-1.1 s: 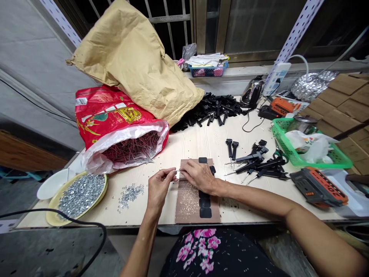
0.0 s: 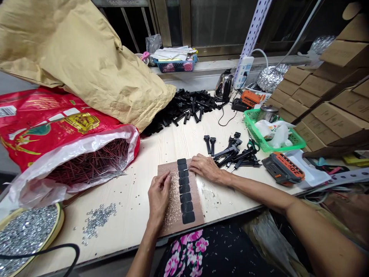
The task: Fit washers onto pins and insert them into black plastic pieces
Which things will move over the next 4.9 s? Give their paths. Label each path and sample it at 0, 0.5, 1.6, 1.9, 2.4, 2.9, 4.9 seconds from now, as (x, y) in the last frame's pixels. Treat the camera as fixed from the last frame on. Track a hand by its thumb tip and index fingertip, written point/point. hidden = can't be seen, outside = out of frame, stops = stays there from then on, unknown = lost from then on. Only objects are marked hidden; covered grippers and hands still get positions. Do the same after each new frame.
bunch of black plastic pieces with pins: (235, 153) (235, 153) (235, 153) (235, 153) (230, 145) (229, 133) (309, 220)
thin metal pin: (187, 169) (187, 170) (187, 182) (226, 168) hidden hidden hidden
left hand: (170, 177)/(171, 172) (168, 177)/(168, 172) (169, 178)/(167, 170) (177, 174)/(173, 164) (222, 135)/(210, 137) unknown
right hand: (190, 168)/(191, 168) (192, 178)/(194, 182) (191, 193)/(192, 196) (231, 167)/(227, 169) (240, 144)/(242, 147) (229, 134)/(236, 136) (350, 253)/(333, 243)

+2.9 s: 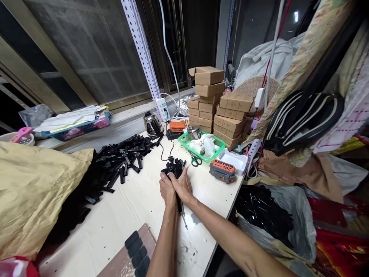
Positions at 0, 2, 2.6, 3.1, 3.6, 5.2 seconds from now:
bunch of black plastic pieces with pins: (175, 169) (265, 197) hidden hidden hidden hidden
right hand: (172, 174)/(182, 169) (291, 203)/(284, 202) unknown

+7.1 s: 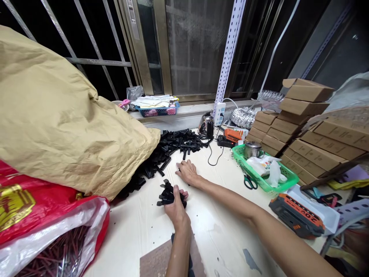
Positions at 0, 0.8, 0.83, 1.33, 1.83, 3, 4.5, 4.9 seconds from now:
handful of black plastic pieces: (170, 196) (182, 192) (182, 192) (180, 191) (184, 194) hidden hidden hidden
left hand: (176, 186)/(178, 190) (193, 187)/(189, 184) stops
right hand: (177, 170)/(178, 165) (180, 161)/(178, 162) (181, 157)/(179, 157) (185, 155)/(187, 156) (206, 189)/(200, 183) outside unknown

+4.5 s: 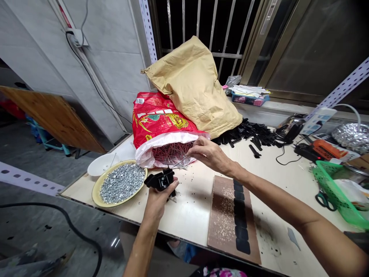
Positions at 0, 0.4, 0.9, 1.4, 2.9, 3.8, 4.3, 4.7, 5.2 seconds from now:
handful of black plastic pieces: (162, 181) (170, 182) (168, 183) (166, 180) (170, 177) (168, 181) (154, 174) (173, 175) (174, 173)
left hand: (177, 183)/(173, 178) (185, 187)/(182, 178) (185, 189)/(181, 180) (182, 182)/(176, 174) (185, 180)/(181, 173) (184, 182)/(178, 172) (170, 174)/(166, 168) (187, 175)/(184, 173) (189, 174)/(184, 172)
right hand: (191, 155)/(187, 155) (190, 154)/(187, 158) (186, 163)/(180, 159) (187, 163)/(186, 166) (175, 164)/(175, 164) (172, 154)/(176, 157) (179, 161)/(177, 158) (181, 146)/(177, 138) (183, 151)/(177, 148)

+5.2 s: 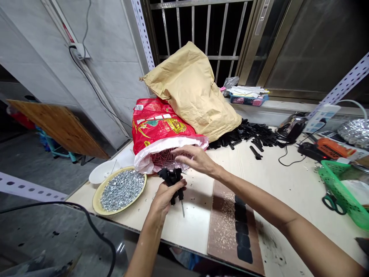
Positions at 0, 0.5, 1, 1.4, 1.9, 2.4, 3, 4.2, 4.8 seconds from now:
handful of black plastic pieces: (172, 179) (167, 179) (170, 177) (182, 174) (191, 157) (199, 155) (198, 153) hidden (226, 156)
left hand: (186, 180)/(183, 178) (182, 180)/(176, 177) (180, 181)/(174, 181) (190, 180)/(185, 181) (192, 163)/(189, 157) (211, 162)/(204, 147) (211, 155)/(195, 149) unknown
right hand: (178, 158)/(172, 154) (181, 158)/(184, 157) (184, 155)/(183, 157) (183, 164)/(182, 166) (191, 163)/(195, 148) (208, 149)/(203, 143) (220, 153)/(208, 144) (229, 160)/(231, 144) (255, 165)/(249, 162)

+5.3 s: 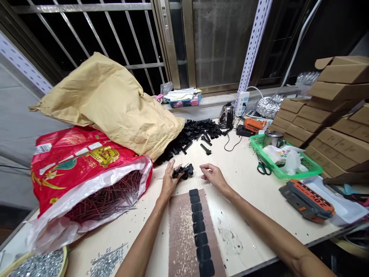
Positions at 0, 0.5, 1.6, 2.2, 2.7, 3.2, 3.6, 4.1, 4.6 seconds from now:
black plastic piece with pin: hidden hidden hidden (165, 173) (135, 190) (191, 254) (183, 227) (178, 216) (168, 209)
left hand: (183, 172)/(180, 166) (141, 164)/(139, 172) (162, 166)/(159, 174) (174, 169)/(172, 170) (147, 175)/(144, 191) (202, 244)/(203, 249) (126, 260)/(131, 242) (132, 225)/(135, 228) (148, 225)/(149, 221)
right hand: (202, 169)/(200, 168) (202, 174)/(200, 173) (206, 179)/(204, 178) (208, 178)/(205, 177) (201, 183)/(198, 183) unknown

